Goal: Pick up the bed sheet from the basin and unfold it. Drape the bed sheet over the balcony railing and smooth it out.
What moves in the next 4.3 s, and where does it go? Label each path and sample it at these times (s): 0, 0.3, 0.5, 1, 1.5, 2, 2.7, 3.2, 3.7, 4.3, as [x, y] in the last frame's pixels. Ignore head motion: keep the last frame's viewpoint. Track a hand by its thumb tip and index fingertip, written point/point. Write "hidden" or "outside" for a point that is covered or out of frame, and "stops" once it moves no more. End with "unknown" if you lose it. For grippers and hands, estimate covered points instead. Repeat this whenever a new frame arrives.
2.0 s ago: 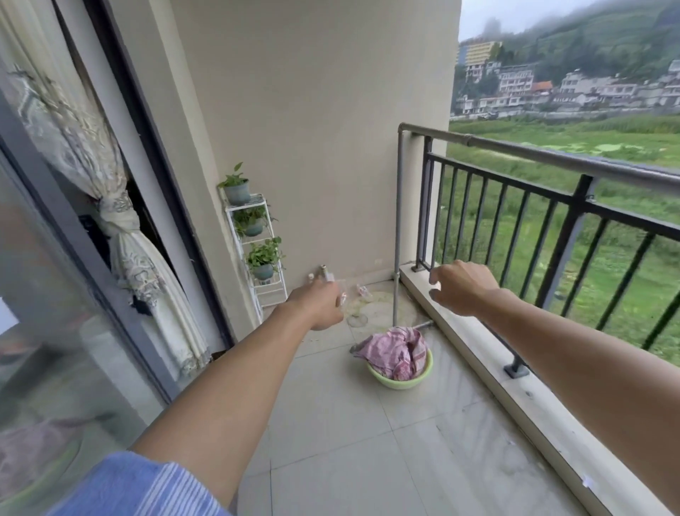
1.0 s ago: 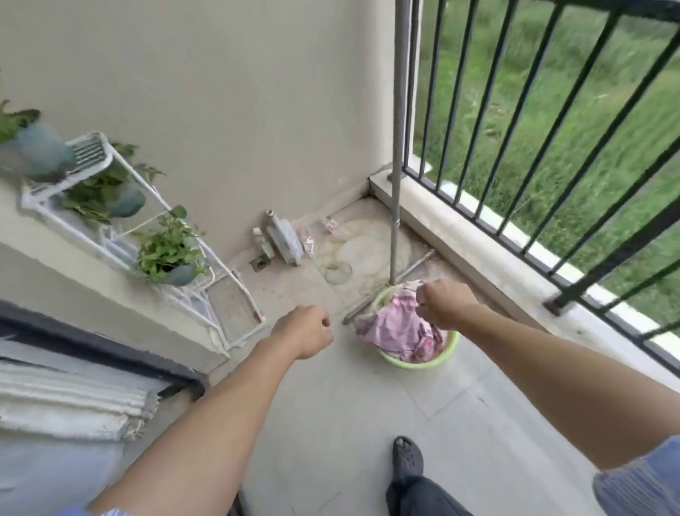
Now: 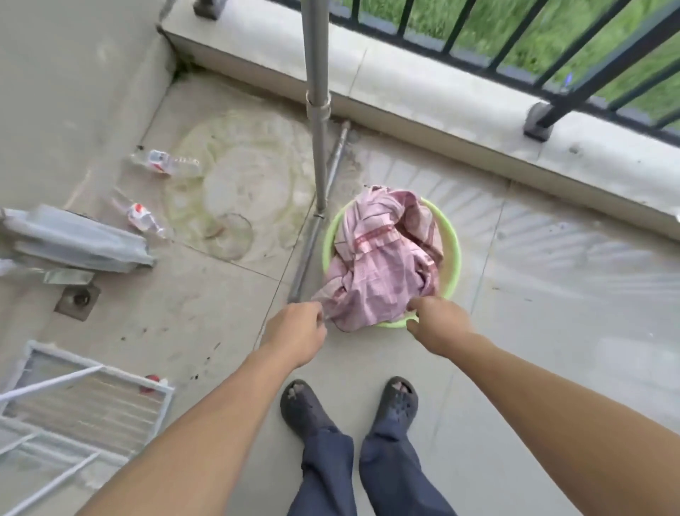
pink floral bed sheet: [382, 259] [382, 259] [383, 253] [396, 254] [449, 247] hidden hidden hidden hidden hidden
left hand: [319, 320]/[321, 319] [351, 301]/[346, 289] [351, 297]/[346, 307] [360, 237]/[357, 243] [468, 80]/[489, 83] unknown
right hand: [413, 321]/[411, 310] [395, 293]/[410, 285] [407, 291]/[408, 301] [455, 238]/[450, 245] outside unknown

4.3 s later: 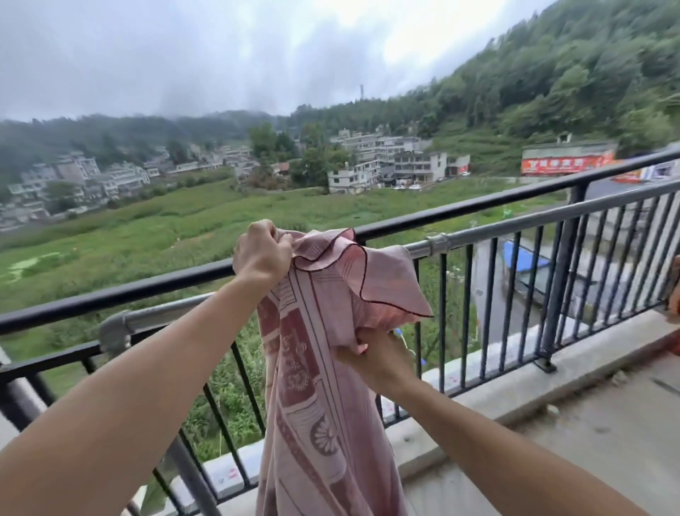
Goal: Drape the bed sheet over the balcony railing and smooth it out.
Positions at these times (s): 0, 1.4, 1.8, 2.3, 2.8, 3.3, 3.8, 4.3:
pink floral bed sheet: [324, 372] [344, 389] [322, 395] [307, 298] [341, 388] [350, 403] [384, 317] [394, 374]
left hand: [287, 232]/[279, 244] [258, 392]/[258, 399] [199, 284]/[202, 270] [137, 147]/[138, 147] [308, 266]/[296, 267] [313, 282]/[311, 264] [279, 226]/[278, 239] [407, 252]/[381, 259]
right hand: [330, 344]/[349, 346] [370, 238]/[380, 240] [372, 309]/[412, 303] [414, 116]/[411, 123] [405, 203]/[404, 205] [464, 280]/[456, 289] [462, 108]/[451, 110] [490, 184]/[484, 182]

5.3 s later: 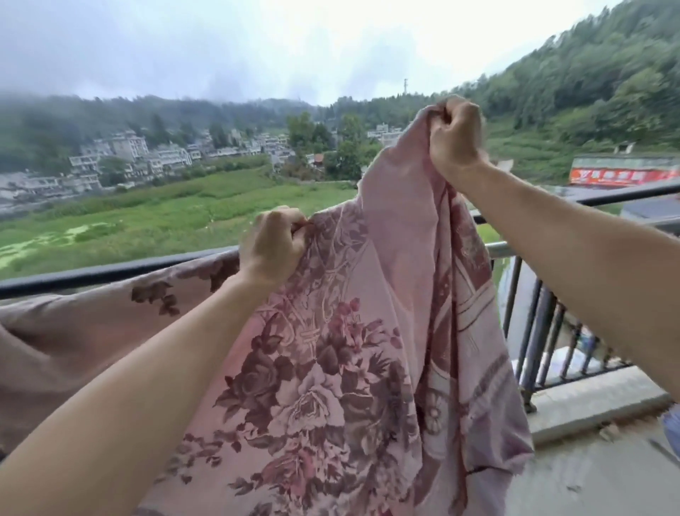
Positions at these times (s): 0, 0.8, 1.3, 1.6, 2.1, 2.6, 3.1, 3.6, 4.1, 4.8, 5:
pink floral bed sheet: [313, 356] [360, 366] [365, 370] [423, 312] [474, 332] [489, 357] [505, 330] [547, 329] [624, 317] [647, 295] [664, 297]
left hand: [301, 226]/[304, 232] [375, 241]/[343, 270] [415, 256]/[408, 250] [392, 173]/[393, 184] [496, 229]/[473, 255] [545, 251]/[528, 238] [535, 199]/[530, 207] [632, 209]/[601, 222] [665, 219]/[628, 230] [671, 169]/[657, 181] outside
right hand: [437, 111]/[423, 114] [507, 244]/[516, 257] [552, 216]/[540, 219] [612, 40]/[597, 24] [501, 204]/[501, 208] [602, 269]/[616, 264] outside/[671, 157] [591, 194]/[600, 195] outside outside outside

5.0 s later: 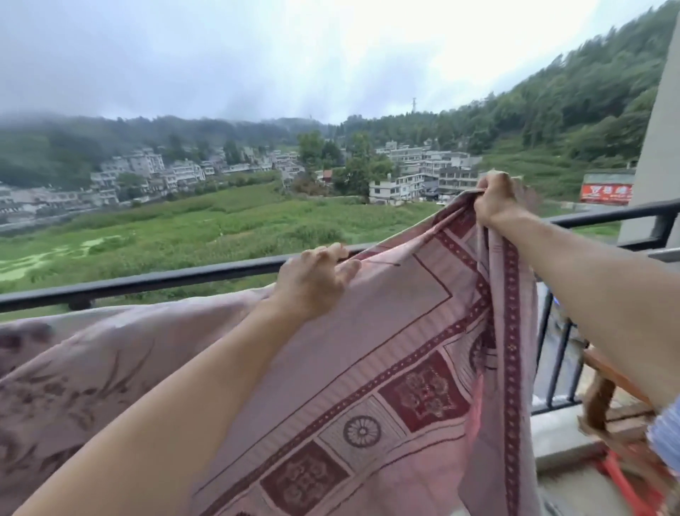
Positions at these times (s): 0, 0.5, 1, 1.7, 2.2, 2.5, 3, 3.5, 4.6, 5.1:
pink floral bed sheet: [297, 394] [340, 410] [385, 392] [422, 385] [580, 391] [543, 388] [542, 360] [547, 392] [59, 499] outside
left hand: [354, 261]/[345, 258] [396, 274]/[380, 294] [453, 248]/[442, 266] [447, 274]/[435, 283] [600, 262]/[584, 284] [536, 258]/[518, 270] [533, 241]/[526, 253] [526, 271]/[521, 272] outside outside
right hand: [483, 201]/[477, 199] [478, 264]/[496, 282] [622, 207]/[621, 220] [649, 203]/[623, 223] outside outside outside [624, 231]/[621, 237] outside outside

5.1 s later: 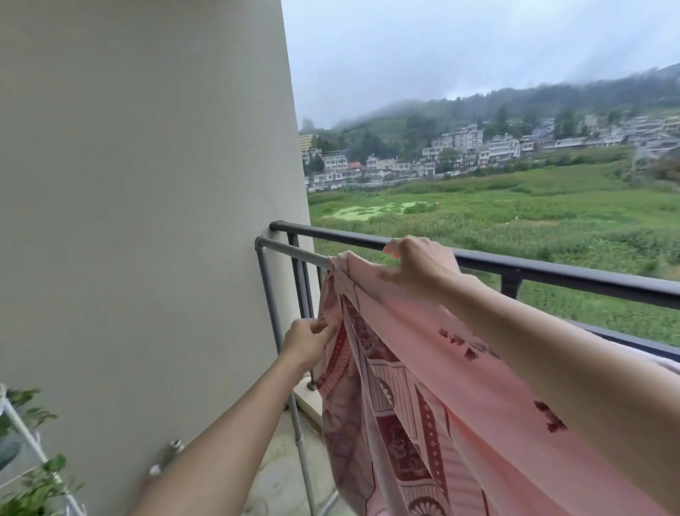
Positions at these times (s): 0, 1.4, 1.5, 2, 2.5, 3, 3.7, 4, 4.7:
pink floral bed sheet: [478, 410] [390, 410] [382, 403] [379, 396] [311, 397] [262, 356] [264, 353] [265, 330] [245, 333]
left hand: [335, 325]/[335, 335] [312, 306]/[317, 316] [290, 274]/[287, 290] [277, 227]/[275, 238] [304, 294]/[306, 306] [241, 206]/[252, 210] [228, 235]/[228, 238] [241, 248]/[238, 250] [258, 235]/[264, 233]
right hand: [375, 267]/[387, 254] [373, 270]/[371, 269] [378, 266]/[378, 265] [382, 266]/[397, 259] [342, 257]/[344, 261] [322, 231]/[321, 235] [286, 261]/[296, 260] [287, 257]/[301, 251] [250, 294]/[257, 291]

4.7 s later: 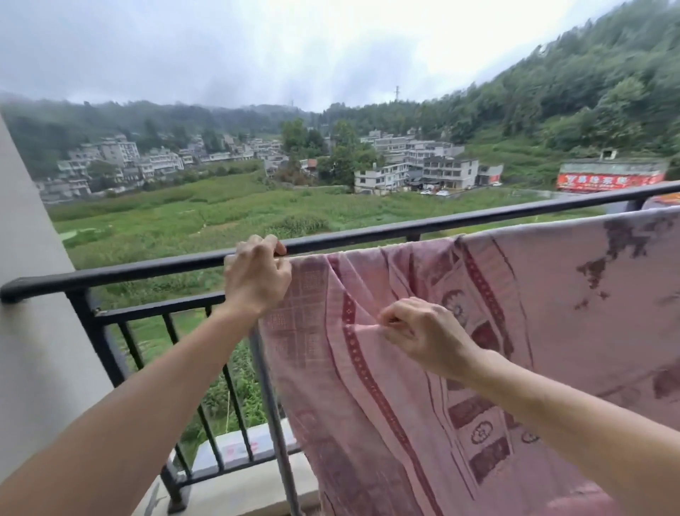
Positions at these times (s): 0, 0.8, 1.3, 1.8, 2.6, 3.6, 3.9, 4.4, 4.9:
pink floral bed sheet: [499, 351] [612, 352] outside outside outside outside outside outside outside
left hand: [283, 256]/[281, 251] [546, 259]/[529, 238] outside outside outside outside outside outside outside
right hand: [384, 332]/[383, 322] outside outside outside outside outside outside outside outside

